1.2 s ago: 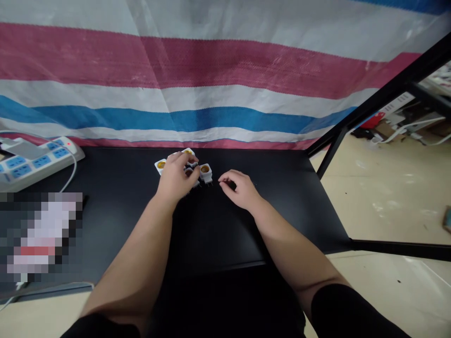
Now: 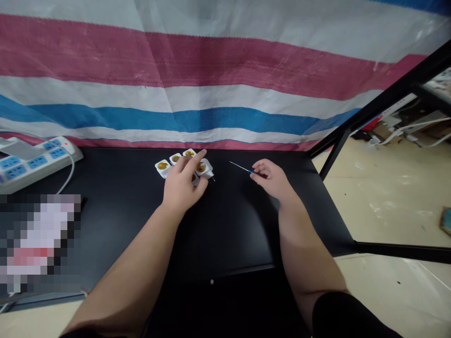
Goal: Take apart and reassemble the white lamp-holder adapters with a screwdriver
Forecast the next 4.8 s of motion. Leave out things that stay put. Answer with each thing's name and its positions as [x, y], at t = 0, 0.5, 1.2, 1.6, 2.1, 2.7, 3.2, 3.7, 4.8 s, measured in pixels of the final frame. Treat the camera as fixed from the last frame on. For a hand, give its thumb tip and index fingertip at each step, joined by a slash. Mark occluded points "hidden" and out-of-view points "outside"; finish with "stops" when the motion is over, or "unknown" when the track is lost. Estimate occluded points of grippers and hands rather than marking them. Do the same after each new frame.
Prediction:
white lamp-holder adapter: [205, 169] [218, 184] [226, 194] [226, 196] [227, 197] [229, 199] [229, 201] stops
small screwdriver: [248, 170] [251, 170] hidden [261, 171] [261, 174] [265, 170] hidden hidden hidden
left hand: [201, 175]/[206, 156] [223, 192]/[215, 175] [217, 200]/[231, 185] [218, 201]/[235, 189] [219, 203]/[234, 192] [221, 205]/[237, 192] [221, 205]/[237, 194] [222, 207]/[238, 196] [224, 208]/[240, 197]
right hand: [250, 176]/[253, 170] [256, 160]/[259, 157] [249, 171]/[253, 161] [236, 182]/[241, 172] [236, 182]/[242, 175] [236, 176]/[247, 174] [250, 174]/[244, 171] [249, 171]/[233, 173] [249, 175]/[246, 178]

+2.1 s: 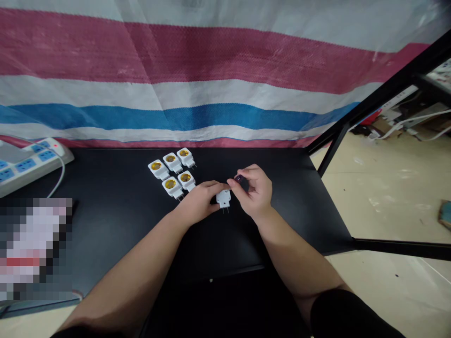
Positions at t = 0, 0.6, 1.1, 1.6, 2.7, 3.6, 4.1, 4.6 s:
small screwdriver: [240, 181] [242, 177] [243, 176] [234, 178] hidden hidden [226, 182] [230, 190]
right hand: [230, 182]/[236, 175] [231, 176]/[241, 173] [244, 173]/[238, 170] [243, 171]/[227, 173] [243, 175]/[241, 178] [267, 155]/[248, 179] [244, 171]/[234, 182] [217, 190]/[229, 187]

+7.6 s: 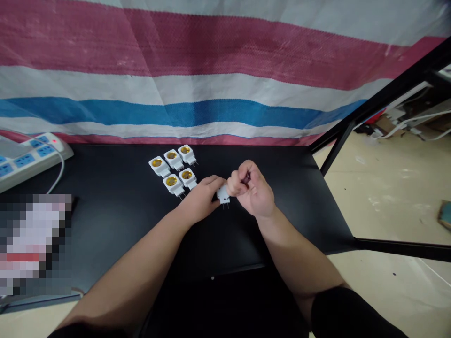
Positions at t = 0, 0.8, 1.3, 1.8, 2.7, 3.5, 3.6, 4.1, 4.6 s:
white lamp-holder adapter: [223, 194] [222, 195] [225, 199] [226, 200] [223, 197] [223, 187] [222, 183] [219, 181] [224, 183]
small screwdriver: [245, 179] [232, 192] [228, 192] [231, 189] [243, 188] [242, 183] [240, 194] [238, 195] [235, 198]
left hand: [220, 199]/[229, 191] [220, 198]/[227, 193] [220, 199]/[226, 197] [220, 200]/[227, 197] [219, 200]/[229, 194] [218, 194]/[227, 177] [220, 191]/[225, 174] [221, 190]/[218, 175] [226, 193]/[221, 170]
right hand: [253, 168]/[243, 179] [220, 197]/[228, 193] [232, 190]/[229, 192] [236, 184]/[224, 198] [253, 163]/[235, 188] [237, 169]/[233, 164] [230, 176]/[227, 168] [220, 186]/[221, 175] [228, 190]/[221, 180]

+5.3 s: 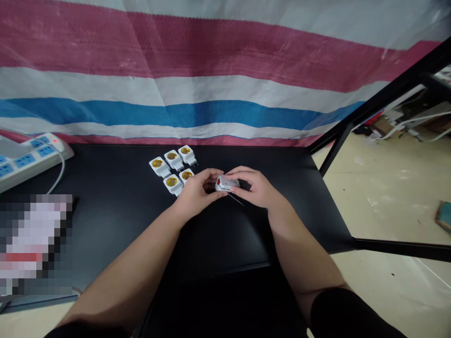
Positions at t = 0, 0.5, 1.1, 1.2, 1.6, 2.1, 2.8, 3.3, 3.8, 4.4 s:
white lamp-holder adapter: [225, 184] [223, 184] [222, 186] [223, 185] [220, 180] [218, 179] [220, 172] [218, 183] [224, 176] [225, 177]
white adapter back cover: hidden [228, 178] [228, 177] [230, 173] [239, 165] stops
left hand: [228, 194]/[223, 174] [227, 194]/[217, 182] [226, 193]/[218, 184] [225, 192]/[216, 184] [220, 190]/[215, 176] [217, 189]/[217, 175] [217, 179]/[218, 170] [225, 195]/[223, 173] [223, 187]/[223, 170] [222, 186]/[221, 172]
right hand: [230, 189]/[223, 180] [229, 187]/[223, 178] [229, 185]/[225, 176] [231, 181]/[227, 172] [240, 172]/[240, 170] [238, 171]/[239, 169] [220, 181]/[230, 183] [223, 184]/[222, 174] [231, 174]/[234, 172] [231, 174]/[233, 172]

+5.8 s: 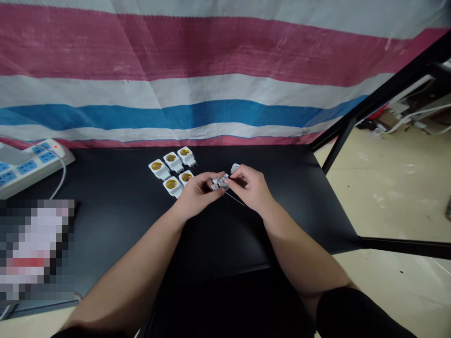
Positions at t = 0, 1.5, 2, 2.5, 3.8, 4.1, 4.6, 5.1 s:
right hand: [225, 180]/[233, 182] [224, 179]/[226, 181] [222, 180]/[220, 179] [226, 180]/[228, 182] [229, 178]/[225, 177] [226, 178]/[222, 178] [225, 177]/[224, 178] [223, 180]/[231, 176]

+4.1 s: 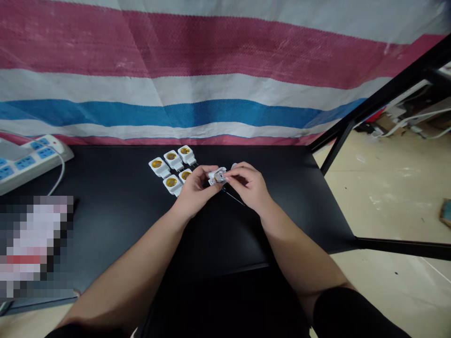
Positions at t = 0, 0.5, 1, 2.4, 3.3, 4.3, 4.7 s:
white lamp-holder adapter: [217, 177] [217, 177] [220, 178] [218, 176] [220, 177] [221, 183] [222, 185]
white adapter back cover: [234, 166] [234, 166] [234, 166] [234, 166] [238, 169] [244, 175] [247, 172]
left hand: [225, 185]/[219, 170] [224, 184]/[219, 170] [226, 187]/[221, 172] [224, 186]/[219, 170] [226, 190]/[221, 173] [227, 192]/[225, 178] [228, 194]/[225, 181]
right hand: [226, 177]/[223, 177] [225, 177]/[225, 177] [223, 179]/[231, 175] [226, 176]/[227, 172] [242, 169]/[236, 170] [246, 179]/[238, 171] [243, 177]/[244, 169]

